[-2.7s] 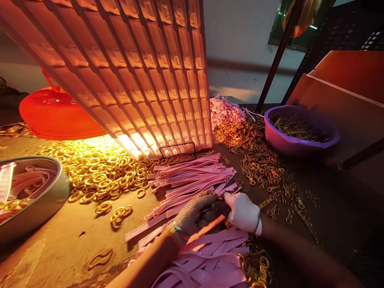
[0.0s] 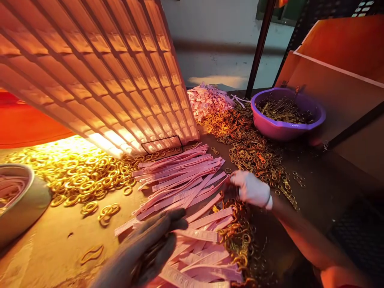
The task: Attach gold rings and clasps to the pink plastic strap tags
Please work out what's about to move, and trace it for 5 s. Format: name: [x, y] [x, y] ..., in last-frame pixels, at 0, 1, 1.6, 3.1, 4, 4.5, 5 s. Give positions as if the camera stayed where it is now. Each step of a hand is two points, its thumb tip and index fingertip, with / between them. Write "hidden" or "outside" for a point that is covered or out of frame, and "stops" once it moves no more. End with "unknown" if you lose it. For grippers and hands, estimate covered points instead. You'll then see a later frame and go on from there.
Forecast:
handful of gold rings: [150, 256] [191, 235] [186, 239] [177, 222] [169, 220] [173, 235] hidden
pink plastic strap tag: hidden hidden hidden [170, 192] [190, 212] [199, 254] [203, 261]
small bunch of metal clasps: hidden [217, 200] [213, 196] hidden [208, 210] [202, 193] [203, 199]
left hand: [172, 239]/[176, 215] [201, 205]/[206, 211] [204, 207]/[202, 228] [183, 196]/[189, 198] [175, 194]/[180, 192] [187, 202]/[187, 217] [203, 214]/[200, 224]
right hand: [225, 193]/[227, 190] [220, 213]/[202, 203] [213, 205]/[202, 199] [193, 174]/[197, 175] [202, 224]/[215, 233] [208, 201]/[206, 203] [210, 209]/[207, 207]

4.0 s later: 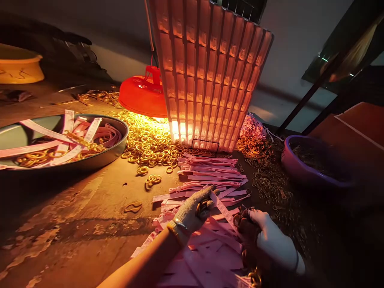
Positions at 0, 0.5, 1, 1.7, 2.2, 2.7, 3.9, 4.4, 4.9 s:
handful of gold rings: [202, 209] [208, 222] hidden hidden hidden [225, 222] hidden [213, 221] [215, 222]
pink plastic strap tag: [223, 210] [220, 252] [219, 262] [228, 282] [204, 240] hidden hidden hidden hidden
small bunch of metal clasps: [241, 214] [231, 199] [228, 205] [228, 217] [240, 236] hidden [239, 217] [243, 217] [247, 217]
left hand: [213, 189]/[215, 190] [226, 200]/[218, 213] [231, 217]/[223, 226] [232, 221]/[224, 230] unknown
right hand: [237, 223]/[242, 237] [234, 209]/[231, 209] [233, 217]/[229, 214] [235, 228]/[230, 224] [246, 252]/[244, 244] [258, 184]/[261, 181] [248, 234]/[239, 229] [248, 194]/[244, 195] [250, 185]/[250, 192]

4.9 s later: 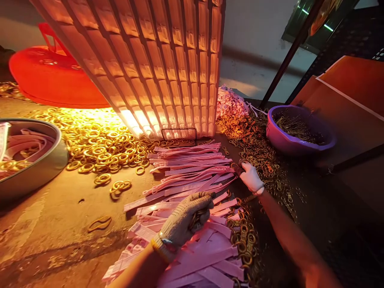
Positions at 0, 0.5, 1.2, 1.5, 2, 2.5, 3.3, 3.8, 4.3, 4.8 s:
handful of gold rings: [198, 218] hidden hidden hidden hidden [178, 249] [205, 233] [206, 236] [208, 243] [190, 220]
pink plastic strap tag: [201, 194] [194, 198] [198, 197] [197, 197] [197, 197] hidden hidden hidden hidden hidden
small bunch of metal clasps: [232, 203] [236, 204] [225, 214] [228, 204] [222, 213] [228, 204] [238, 190] [225, 194] [225, 215] [230, 207]
left hand: [213, 199]/[215, 200] [227, 209]/[225, 214] [228, 223]/[217, 235] [228, 212]/[219, 229] [224, 219]/[217, 232] [198, 218]/[202, 216] [220, 208]/[222, 217] [222, 212]/[219, 222] [223, 216]/[218, 229] [197, 195]/[203, 192]
right hand: [236, 167]/[237, 174] [236, 215]/[228, 211] [233, 231]/[229, 227] [241, 223]/[228, 214] [230, 226]/[225, 222] [251, 187]/[249, 187] [237, 201]/[231, 189] [216, 209]/[212, 196] [231, 230]/[226, 220] [237, 189]/[234, 190]

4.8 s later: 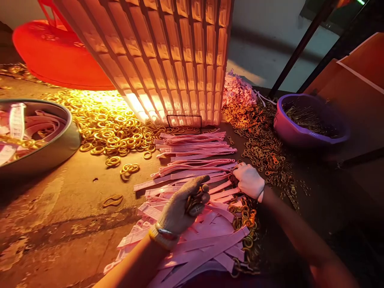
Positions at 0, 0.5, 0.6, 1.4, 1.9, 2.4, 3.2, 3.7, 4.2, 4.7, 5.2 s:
handful of gold rings: [194, 203] [202, 211] [200, 206] [198, 209] [200, 210] hidden hidden [202, 206] [200, 216] [200, 223] [200, 224]
pink plastic strap tag: [210, 190] [203, 184] [216, 194] [191, 257] [192, 255] [196, 251] [199, 214] [210, 221] hidden hidden hidden
small bunch of metal clasps: [233, 194] [240, 186] [245, 197] [222, 181] [224, 188] [229, 188] [235, 199] [239, 182] [242, 167] [220, 198] [221, 198]
left hand: [201, 180]/[207, 178] [212, 187]/[216, 195] [209, 184]/[214, 191] [214, 186]/[209, 201] [218, 188]/[210, 204] [226, 198]/[222, 209] unknown
right hand: [241, 178]/[237, 178] [237, 191]/[237, 197] [240, 209]/[247, 217] [229, 190]/[219, 188] [234, 200]/[226, 196] [239, 204]/[228, 198] [238, 217]/[239, 210] [251, 159]/[248, 157] [243, 171]/[236, 165] [221, 195]/[219, 198] [224, 209]/[226, 208]

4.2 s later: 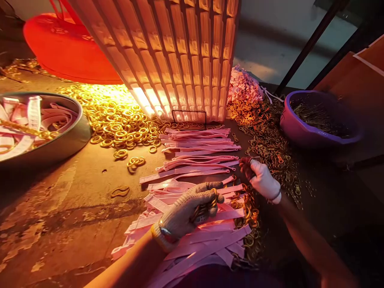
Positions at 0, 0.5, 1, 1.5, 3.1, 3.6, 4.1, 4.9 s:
handful of gold rings: [203, 211] [202, 218] [203, 219] [138, 241] hidden hidden hidden [206, 226]
pink plastic strap tag: hidden hidden [190, 175] [176, 178] [190, 185] [188, 184] [193, 185] [193, 185]
small bunch of metal clasps: [245, 165] [223, 195] [224, 194] hidden [222, 193] [221, 205] [253, 188] [236, 177]
left hand: [218, 194]/[221, 189] [221, 199]/[215, 210] [220, 192]/[215, 204] [143, 208]/[162, 205] [221, 204]/[217, 215] [223, 208]/[222, 224] unknown
right hand: [246, 168]/[240, 163] [224, 192]/[222, 195] [226, 206]/[229, 205] [197, 183]/[196, 185] [232, 205]/[225, 204] [229, 214]/[226, 216] [249, 200]/[249, 197] [233, 186]/[225, 177]

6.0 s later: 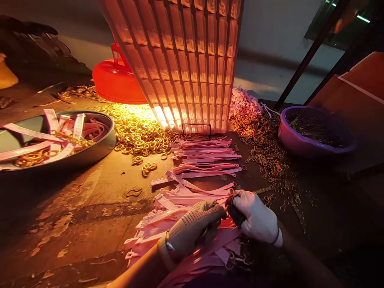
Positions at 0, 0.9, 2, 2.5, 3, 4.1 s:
handful of gold rings: [205, 232] [195, 215] hidden hidden hidden hidden
pink plastic strap tag: hidden [204, 175] [220, 197] [221, 202] [224, 219] [220, 224]
small bunch of metal clasps: [232, 200] hidden hidden [252, 203] [245, 213] [237, 214]
left hand: [228, 208]/[217, 222] [206, 192]/[210, 196] [212, 198]/[216, 196] [234, 197]/[232, 211] [239, 210]/[233, 226] [233, 224]/[231, 235]
right hand: [229, 209]/[229, 212] [234, 181]/[231, 181] [257, 213]/[251, 199] [251, 219]/[243, 204] [253, 223]/[249, 225] [246, 234]/[240, 230]

